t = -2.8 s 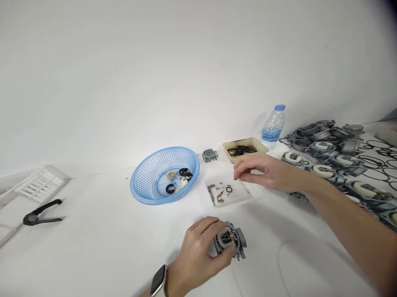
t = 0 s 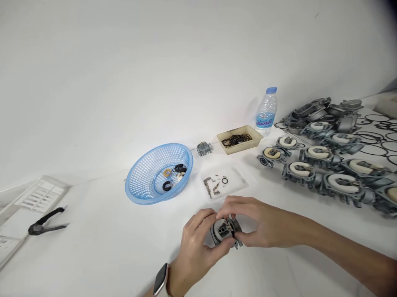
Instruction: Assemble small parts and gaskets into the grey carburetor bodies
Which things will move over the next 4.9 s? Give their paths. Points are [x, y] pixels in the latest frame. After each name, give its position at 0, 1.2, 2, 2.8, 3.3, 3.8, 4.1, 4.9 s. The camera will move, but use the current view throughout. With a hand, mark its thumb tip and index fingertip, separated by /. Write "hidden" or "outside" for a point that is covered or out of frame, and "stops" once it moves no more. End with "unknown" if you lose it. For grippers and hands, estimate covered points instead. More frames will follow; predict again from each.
left hand: [231, 236]/[227, 218] [232, 248]/[228, 218] [235, 250]/[226, 216] [236, 252]/[227, 217] [235, 251]/[227, 217] [238, 253]/[226, 218] stops
right hand: [241, 235]/[218, 224] [240, 235]/[221, 226] [241, 236]/[216, 216] [243, 238]/[220, 223] [241, 236]/[218, 225] [239, 234]/[218, 225] [241, 236]/[219, 225] [243, 237]/[220, 229]

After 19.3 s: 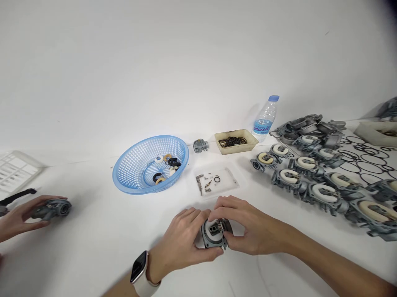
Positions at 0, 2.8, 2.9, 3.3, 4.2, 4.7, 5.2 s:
grey carburetor body: [55, 210] [63, 203] [64, 205] [83, 198] [225, 220] [217, 218] [217, 220]
left hand: [222, 252]/[214, 222] [79, 198]/[64, 198] [80, 198]/[65, 201] [101, 199]/[76, 174] [227, 243]/[223, 202] [213, 237]/[218, 200] [226, 240]/[219, 205]

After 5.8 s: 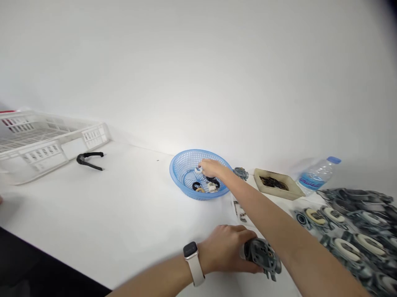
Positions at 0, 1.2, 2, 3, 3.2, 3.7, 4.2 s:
grey carburetor body: [262, 255] [271, 261] [265, 260] stops
white plastic float: [199, 169] [269, 247] [258, 255] stops
left hand: [268, 278]/[262, 243] [282, 256]/[283, 254] [277, 275]/[269, 246] [271, 274]/[266, 247] stops
right hand: [200, 174]/[200, 170] [279, 263]/[269, 257] [294, 224]/[289, 221] [244, 208]/[234, 205] [246, 207]/[236, 204] [243, 207]/[242, 211] [236, 211]/[237, 208]

